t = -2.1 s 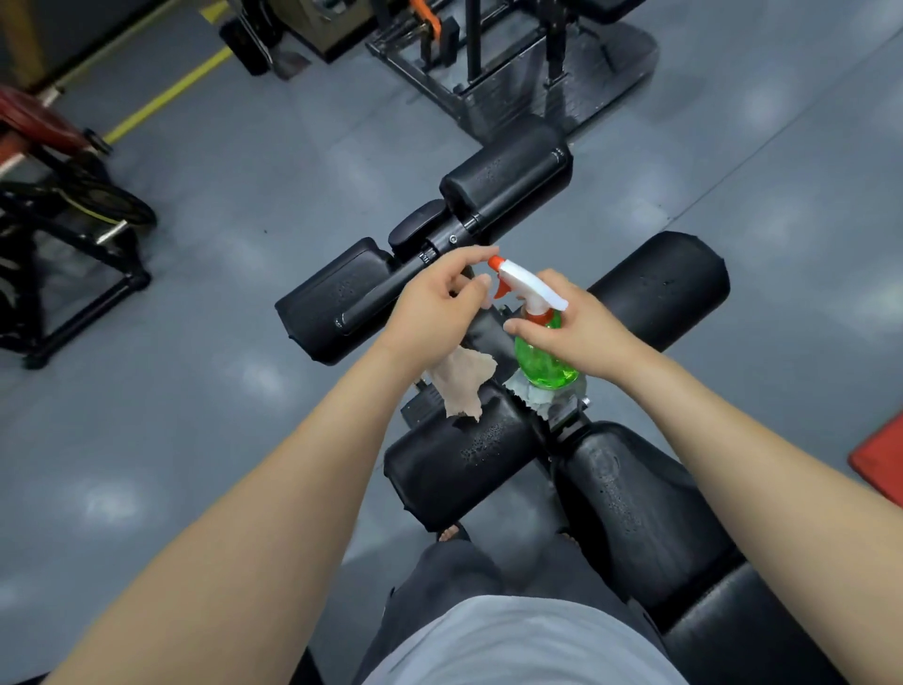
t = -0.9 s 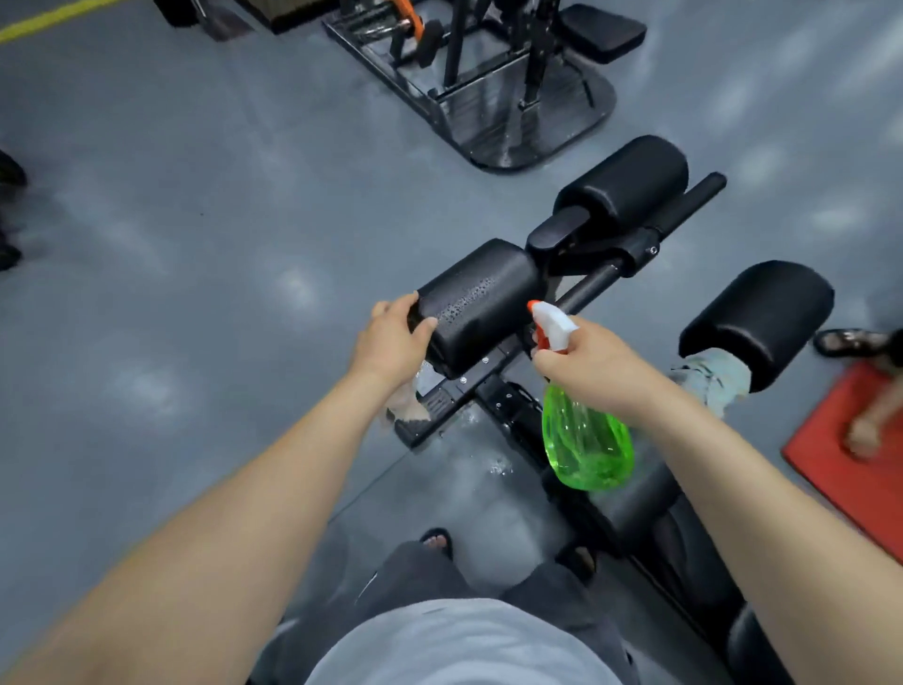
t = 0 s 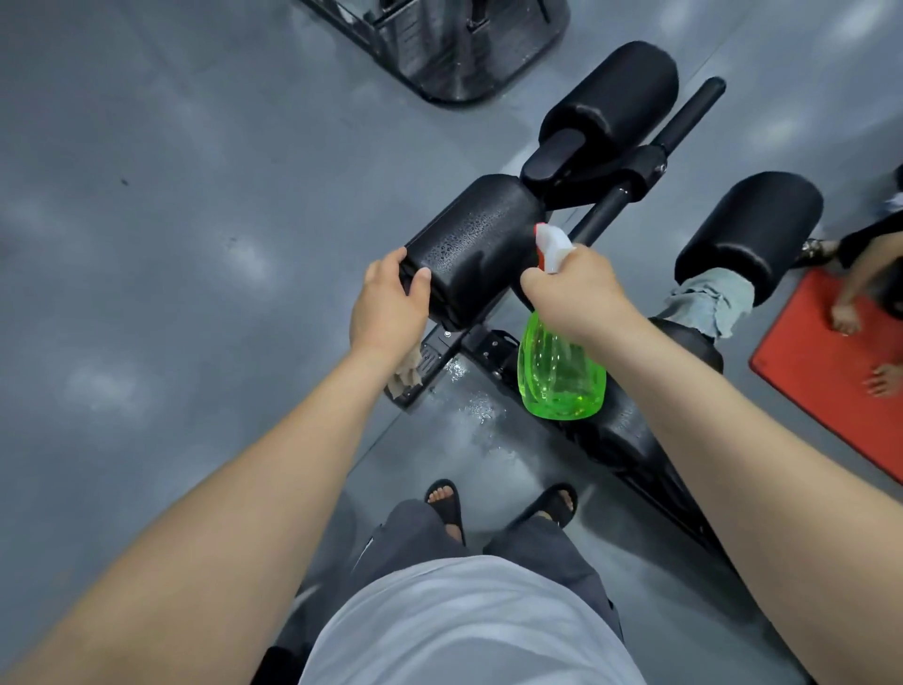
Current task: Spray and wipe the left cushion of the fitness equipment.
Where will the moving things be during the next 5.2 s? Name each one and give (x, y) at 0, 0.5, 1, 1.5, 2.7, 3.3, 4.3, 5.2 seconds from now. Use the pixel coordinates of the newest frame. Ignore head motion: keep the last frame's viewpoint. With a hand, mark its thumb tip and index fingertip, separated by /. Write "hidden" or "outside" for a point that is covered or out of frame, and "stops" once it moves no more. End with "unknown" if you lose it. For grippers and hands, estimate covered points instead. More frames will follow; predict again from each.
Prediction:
green spray bottle: (560, 346) (528, 385) (523, 406) (523, 395) (530, 385) (527, 376) (548, 384) (552, 379)
left hand: (420, 265)/(400, 249) (430, 278)/(405, 252) (434, 280)/(409, 254) (428, 279)/(405, 255) (429, 267)/(398, 256) (419, 262)/(396, 255) (432, 273)/(403, 258) (429, 267)/(403, 259)
right hand: (541, 276)/(538, 221) (513, 307)/(505, 302) (500, 328)/(503, 341) (505, 296)/(510, 323) (510, 290)/(516, 321) (509, 283)/(518, 312) (524, 276)/(536, 313) (520, 269)/(528, 299)

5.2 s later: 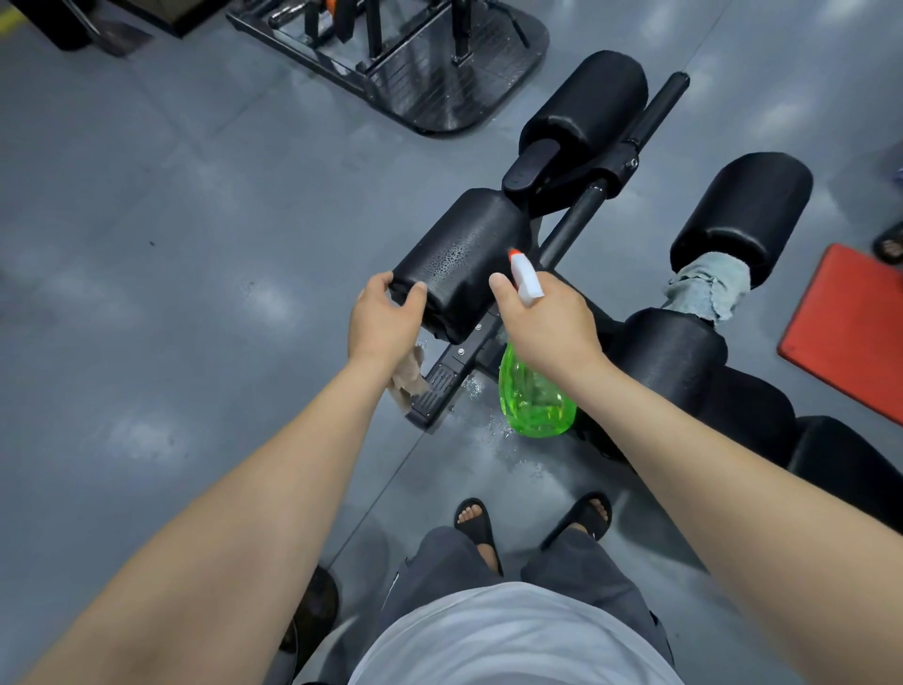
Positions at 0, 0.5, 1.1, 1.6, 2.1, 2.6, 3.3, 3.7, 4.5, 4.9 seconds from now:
green spray bottle: (535, 370) (527, 370) (534, 386) (654, 381) (850, 362) (791, 379) (769, 379) (758, 372) stops
beige cloth: (408, 377) (412, 378) (404, 397) (528, 411) (745, 296) (792, 324) (781, 309) (760, 302) (624, 304) (483, 272)
left hand: (417, 280)/(395, 277) (409, 276)/(393, 277) (399, 307)/(402, 324) (497, 362)/(532, 366) (778, 239)/(765, 279) (820, 273)/(803, 291) (801, 291)/(783, 291) (761, 280)/(769, 289) (598, 259)/(591, 271) (454, 253)/(451, 237)
right hand: (497, 270)/(512, 300) (488, 272)/(509, 304) (494, 299)/(506, 300) (629, 268)/(630, 310) (854, 251)/(851, 306) (805, 367)/(813, 380) (801, 367)/(792, 364) (792, 280)/(784, 277) (638, 235)/(637, 219) (518, 239)/(523, 251)

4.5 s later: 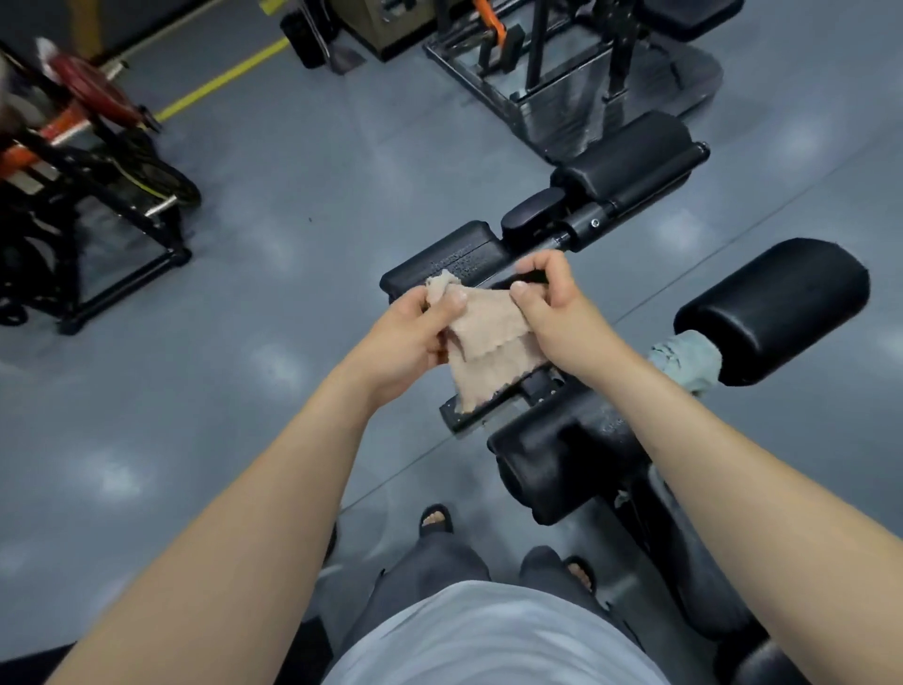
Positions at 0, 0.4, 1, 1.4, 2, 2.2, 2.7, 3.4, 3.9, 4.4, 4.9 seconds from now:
beige cloth: (488, 339) (397, 285) (363, 261) (369, 251) (385, 226) (408, 208) (402, 217) (476, 228) (433, 249) (446, 232) (405, 258)
left hand: (464, 295)/(473, 305) (380, 265)/(385, 253) (340, 237)/(332, 249) (362, 231)/(357, 254) (370, 221)/(383, 203) (387, 220)/(396, 209) (377, 208)/(387, 198) (394, 267)/(405, 257) stops
right hand: (513, 284)/(516, 270) (424, 265)/(429, 276) (390, 242)/(379, 245) (383, 216)/(395, 228) (395, 230)/(401, 210) (419, 210)/(425, 209) (398, 204)/(418, 199) (485, 232)/(481, 234) (444, 260)/(437, 260) (450, 246)/(447, 249) (412, 270)/(402, 264)

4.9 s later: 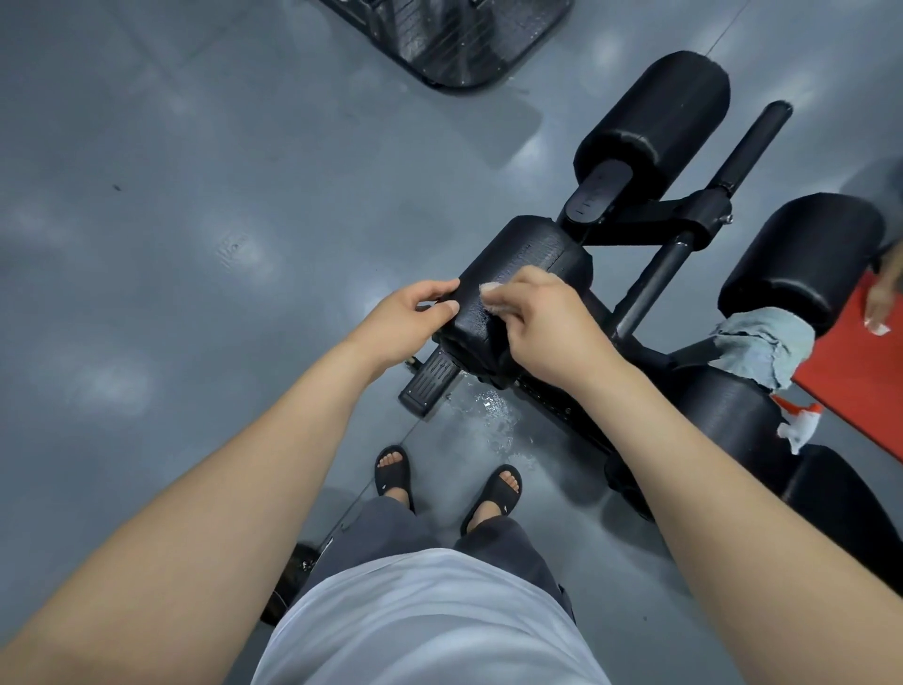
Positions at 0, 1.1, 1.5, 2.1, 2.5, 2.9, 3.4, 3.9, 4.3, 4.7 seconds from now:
beige cloth: (491, 295) (501, 283) (488, 295) (519, 248) (544, 223) (490, 272) (533, 246) (489, 309) (464, 339) (491, 308)
left hand: (455, 304)/(461, 282) (448, 304)/(460, 285) (450, 304)/(461, 286) (450, 303)/(462, 286) (456, 305)/(468, 288) (455, 306)/(461, 284) (459, 309)/(446, 305) (426, 311)/(443, 302) (424, 316)/(441, 300) (430, 314)/(450, 307)
right hand: (512, 313)/(483, 303) (513, 287)/(514, 289) (490, 297)/(499, 300) (519, 246)/(522, 262) (548, 223)/(541, 234) (491, 280)/(485, 286) (552, 254)/(560, 269) (494, 305)/(513, 321) (478, 349)/(471, 345) (498, 303)/(494, 295)

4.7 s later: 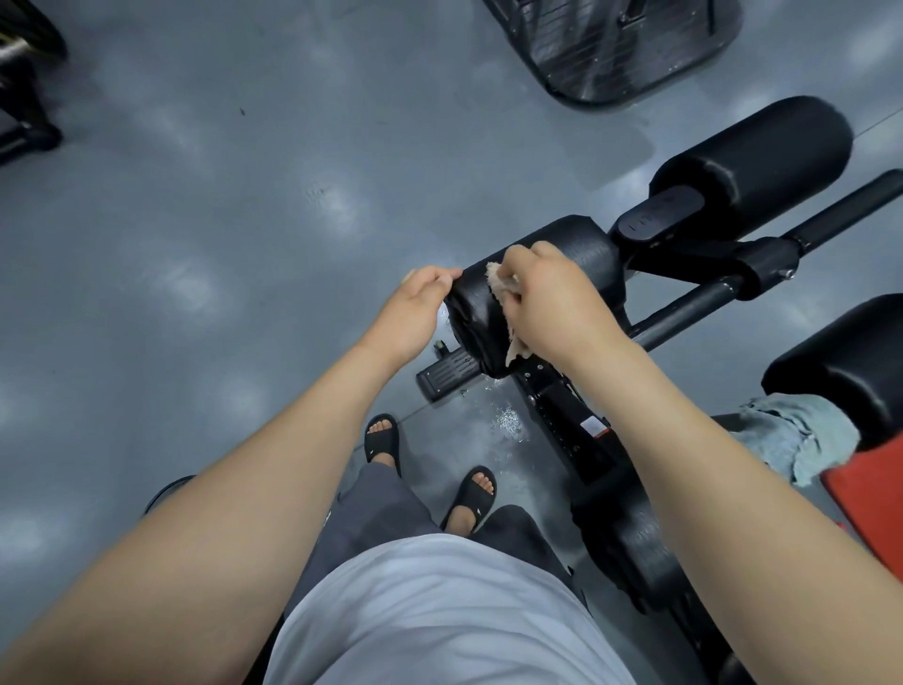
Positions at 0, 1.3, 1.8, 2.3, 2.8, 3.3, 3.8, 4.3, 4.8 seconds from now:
beige cloth: (502, 290) (600, 232) (513, 271) (469, 308) (484, 286) (483, 277) (515, 269) (577, 241) (609, 247)
left hand: (444, 278)/(467, 279) (495, 329)/(469, 288) (458, 308)/(460, 277) (444, 290)/(459, 279) (439, 285)/(458, 279) (426, 272)/(458, 277) (450, 305)/(459, 287) (472, 309)/(455, 289) (480, 317)/(459, 295)
right hand: (511, 286)/(510, 278) (594, 215)/(606, 221) (522, 271)/(520, 270) (495, 326)/(477, 314) (507, 297)/(494, 286) (502, 284)/(490, 277) (521, 267)/(523, 259) (579, 252)/(590, 236) (620, 231)/(615, 216)

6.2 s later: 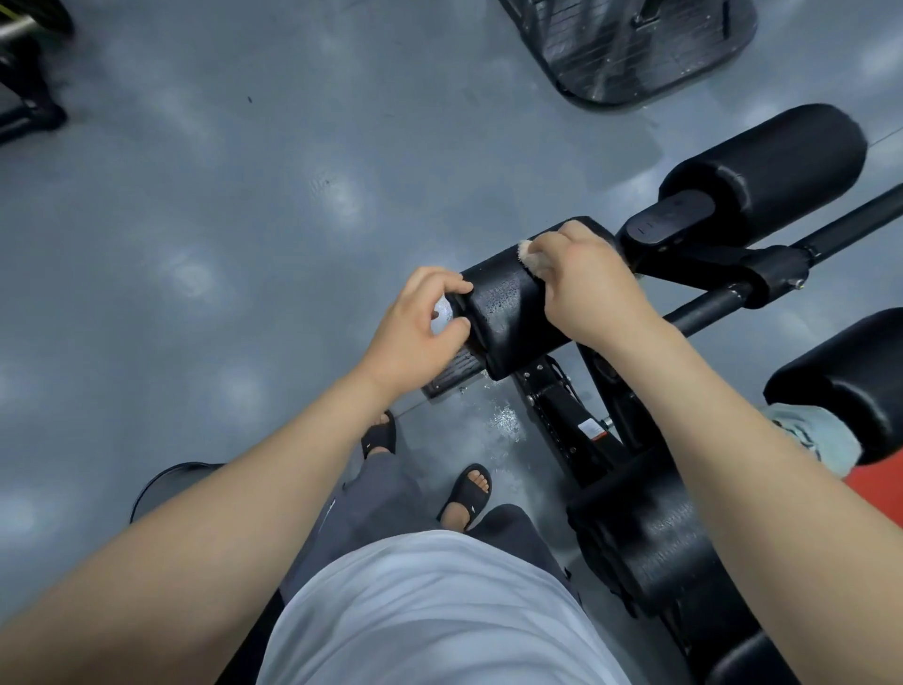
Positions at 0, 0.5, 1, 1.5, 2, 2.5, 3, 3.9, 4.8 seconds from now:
beige cloth: (533, 258) (472, 292) (481, 325) (473, 296) (508, 285) (567, 252) (604, 262) (523, 271) (466, 300)
black roller cushion: (531, 297) (545, 286) (545, 284) (546, 290) (543, 294) (534, 298) (533, 296) (538, 297) (546, 284)
left hand: (458, 322)/(467, 292) (424, 324)/(456, 282) (426, 321)/(458, 284) (423, 327)/(462, 283) (421, 331)/(464, 294) (427, 321)/(466, 293) (424, 322)/(466, 295) (425, 330)/(469, 296) (413, 324)/(453, 286)
right hand: (559, 270)/(535, 251) (502, 309)/(474, 288) (520, 344)/(479, 325) (489, 306)/(467, 293) (531, 305)/(515, 291) (583, 255)/(581, 245) (593, 263)/(613, 269) (552, 283)/(528, 279) (506, 326)/(468, 309)

